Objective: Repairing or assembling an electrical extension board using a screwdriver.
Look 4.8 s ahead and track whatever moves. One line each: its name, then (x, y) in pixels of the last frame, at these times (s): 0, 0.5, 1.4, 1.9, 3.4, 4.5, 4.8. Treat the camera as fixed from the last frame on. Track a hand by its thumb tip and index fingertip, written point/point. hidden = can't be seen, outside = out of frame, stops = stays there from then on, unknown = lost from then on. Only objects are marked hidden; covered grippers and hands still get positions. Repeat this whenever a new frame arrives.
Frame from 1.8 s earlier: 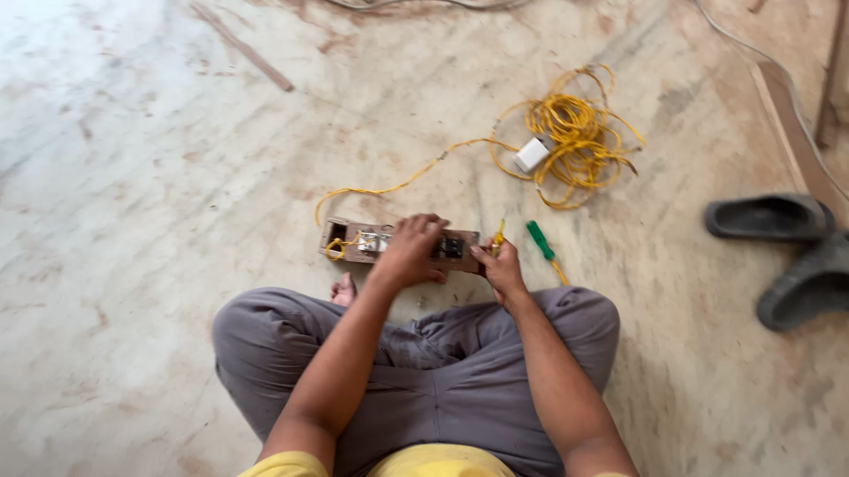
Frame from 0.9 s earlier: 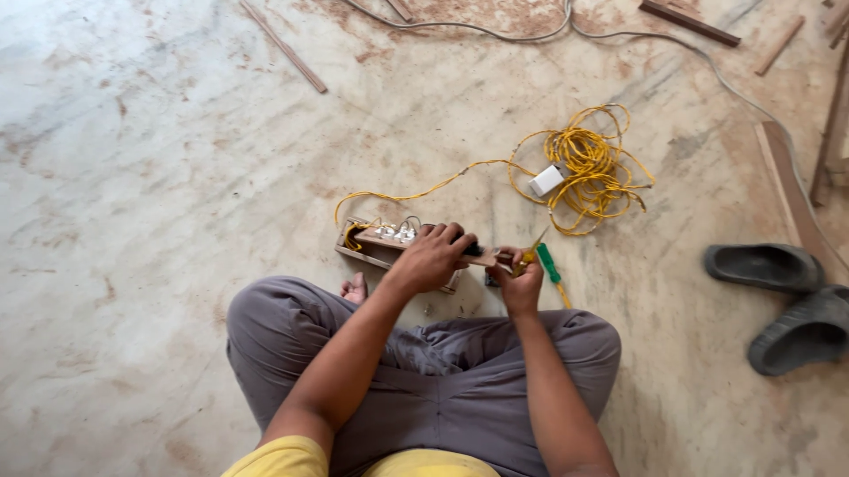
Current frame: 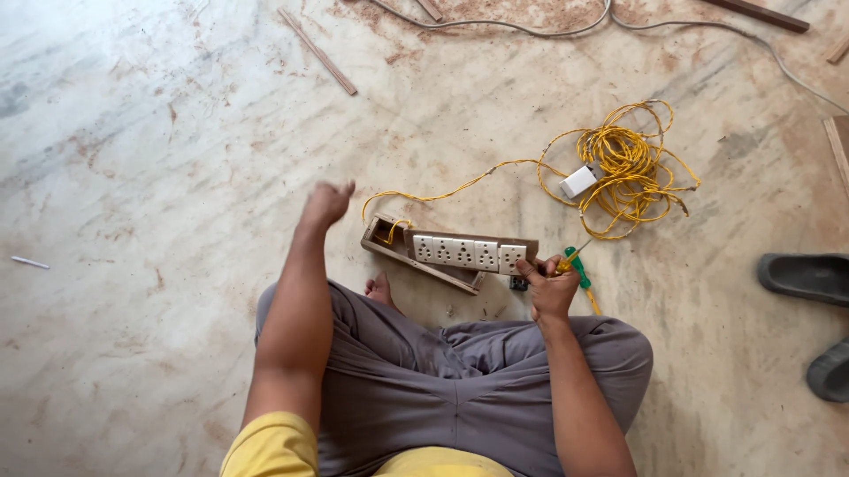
wooden panel with white sockets: (471, 253) (477, 251) (460, 234) (459, 242) (442, 239) stops
small yellow screwdriver: (568, 262) (572, 267) (545, 262) (543, 263) (523, 260) (491, 250) (490, 253)
yellow cable with white plug: (620, 166) (621, 161) (608, 156) (607, 157) (609, 156) (622, 145) (622, 145)
white socket module: (512, 258) (515, 256) (504, 248) (501, 255) (481, 252) stops
left hand: (356, 184)/(342, 205) (358, 211)/(357, 220) (360, 217)/(359, 222) (350, 211)/(347, 208) (358, 208)/(352, 212) (398, 218)/(372, 212) (391, 255)/(392, 205)
right hand: (521, 260)/(546, 271) (526, 259)/(549, 276) (511, 251)/(518, 255) (507, 258)/(524, 267) (490, 257)/(505, 267) (467, 281)/(496, 249) (476, 281)/(495, 265)

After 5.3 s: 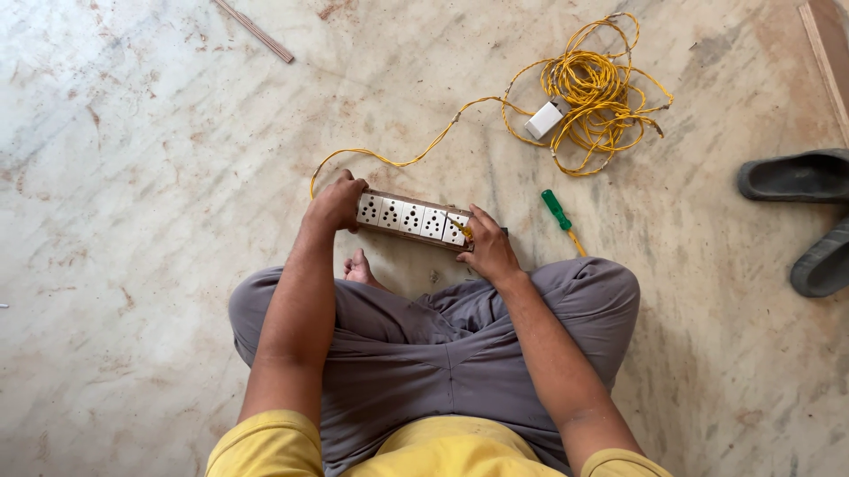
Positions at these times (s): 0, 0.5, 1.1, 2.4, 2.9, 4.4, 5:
small yellow screwdriver: (463, 229) (464, 230) (477, 218) (498, 214) (518, 199) (510, 274) (510, 274)
left hand: (352, 233)/(364, 193) (353, 235)/(366, 189) (350, 228)/(361, 205) (347, 234)/(341, 204) (466, 280)/(463, 282) (440, 254)/(447, 247) (445, 236)/(445, 235)
right hand: (457, 258)/(468, 225) (459, 259)/(470, 210) (459, 260)/(468, 209) (470, 213)/(493, 217) (519, 205)/(513, 212) (536, 228)/(559, 209) (553, 215)/(566, 199)

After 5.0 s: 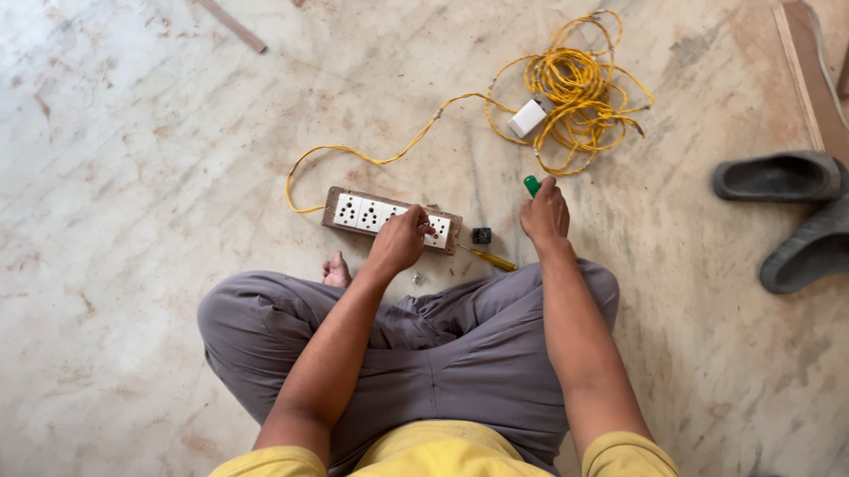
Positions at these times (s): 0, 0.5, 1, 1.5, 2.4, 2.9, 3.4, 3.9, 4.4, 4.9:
green-handled screwdriver: (537, 196) (467, 244) (470, 243) (486, 240) (491, 252) stops
left hand: (424, 224)/(423, 223) (394, 208)/(391, 204) (395, 208)/(393, 204) (367, 190)/(371, 180) (392, 218)/(373, 207) (393, 219)/(376, 207) (393, 218)/(376, 208) (393, 219)/(377, 210) (384, 222)/(383, 212) (385, 223)/(385, 211)
right hand: (531, 202)/(542, 187) (426, 255)/(431, 220) (426, 253)/(429, 218) (435, 244)/(445, 210) (409, 250)/(425, 221) (411, 252)/(420, 216) (413, 242)/(423, 218) (417, 256)/(415, 216) (428, 264)/(432, 214) (428, 267)/(432, 211)

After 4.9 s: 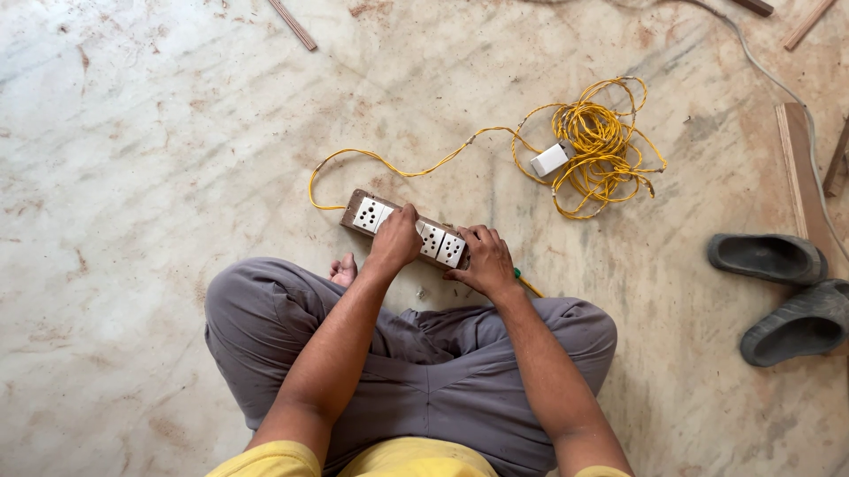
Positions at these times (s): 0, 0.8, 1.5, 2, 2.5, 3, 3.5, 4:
wooden panel with white sockets: (407, 231) (408, 232) (413, 220) (415, 209) (419, 206) (428, 202) (442, 194) (444, 196)
wooden extension box base: (402, 242) (403, 244) (416, 240) (416, 240) (416, 240) (419, 234) (421, 223) (423, 224)
left hand: (410, 230)/(412, 218) (411, 229)/(414, 220) (408, 190)/(415, 190) (403, 186)/(411, 178) (403, 186)/(409, 182) (405, 197)/(411, 198) (427, 228)/(435, 213) (427, 229)/(433, 224)
right hand: (446, 279)/(460, 227) (449, 280)/(462, 231) (458, 252)/(456, 225) (465, 237)/(458, 226) (474, 224)/(458, 223) (479, 215)/(470, 240) (493, 214)/(471, 227) (494, 214)/(471, 228)

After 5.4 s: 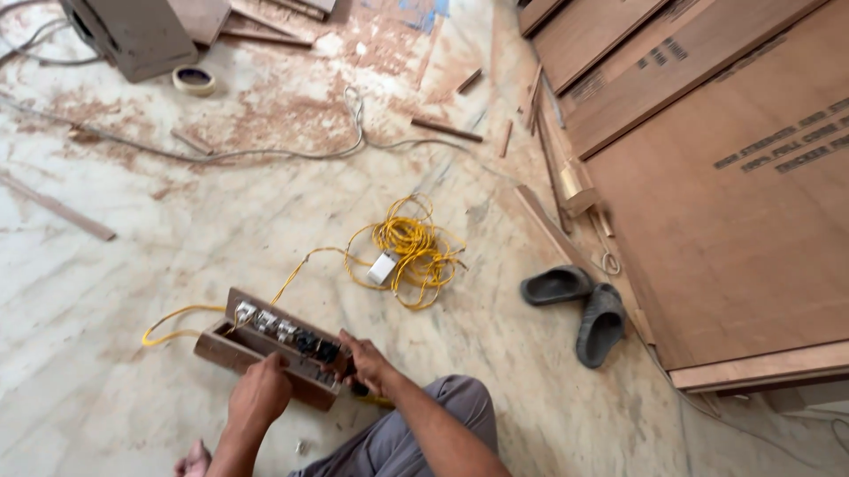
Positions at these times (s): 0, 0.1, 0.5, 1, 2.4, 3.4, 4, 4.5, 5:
wooden panel with white sockets: (289, 333) (285, 333) (286, 336) (284, 338) (257, 373) (257, 379) (256, 377) (266, 396) (264, 389)
wooden extension box base: (265, 366) (264, 367) (263, 366) (262, 369) (251, 390) (253, 396) (252, 394) (261, 414) (254, 403)
white socket module: hidden hidden hidden hidden (304, 392) (303, 398) (303, 397) (316, 422) (317, 418)
left hand: (276, 374)/(282, 364) (275, 375)/(282, 366) (275, 376)/(281, 367) (274, 379)/(279, 370) (235, 401)/(236, 391) (239, 403)/(244, 396) (243, 403)/(246, 394) (250, 412)/(254, 409) (260, 402)/(251, 393)
right hand: (342, 330)/(326, 350) (341, 332)/(325, 354) (339, 334)/(325, 357) (338, 334)/(325, 355) (300, 420)/(310, 359) (305, 421)/(298, 381) (302, 419)/(297, 378) (328, 439)/(305, 413) (325, 425)/(307, 419)

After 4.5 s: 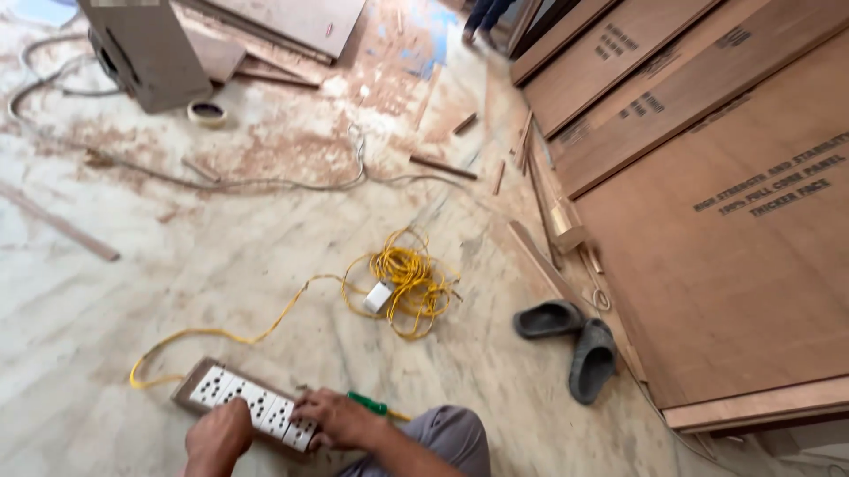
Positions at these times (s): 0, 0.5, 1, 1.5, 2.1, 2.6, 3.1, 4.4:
wooden panel with white sockets: (252, 404) (251, 398) (248, 394) (243, 398) (243, 395) (243, 392) (263, 384) (262, 391)
wooden extension box base: (247, 421) (240, 410) (237, 405) (234, 412) (233, 408) (237, 410) (263, 398) (261, 403)
white socket module: (300, 431) (302, 426) (301, 423) (289, 421) (286, 418) (291, 408) (313, 393) (306, 411)
left hand: (236, 421)/(239, 419) (244, 414)/(236, 405) (241, 409)/(235, 401) (244, 416)/(234, 409) (243, 416)/(235, 407) (236, 415)/(236, 409) (256, 403)/(260, 400) (257, 403)/(261, 402)
right hand: (310, 449)/(290, 422) (309, 434)/(291, 426) (312, 428)/(293, 415) (299, 435)/(290, 414) (295, 437)/(281, 411) (296, 412)/(301, 396) (307, 390)/(314, 384) (309, 432)/(301, 388)

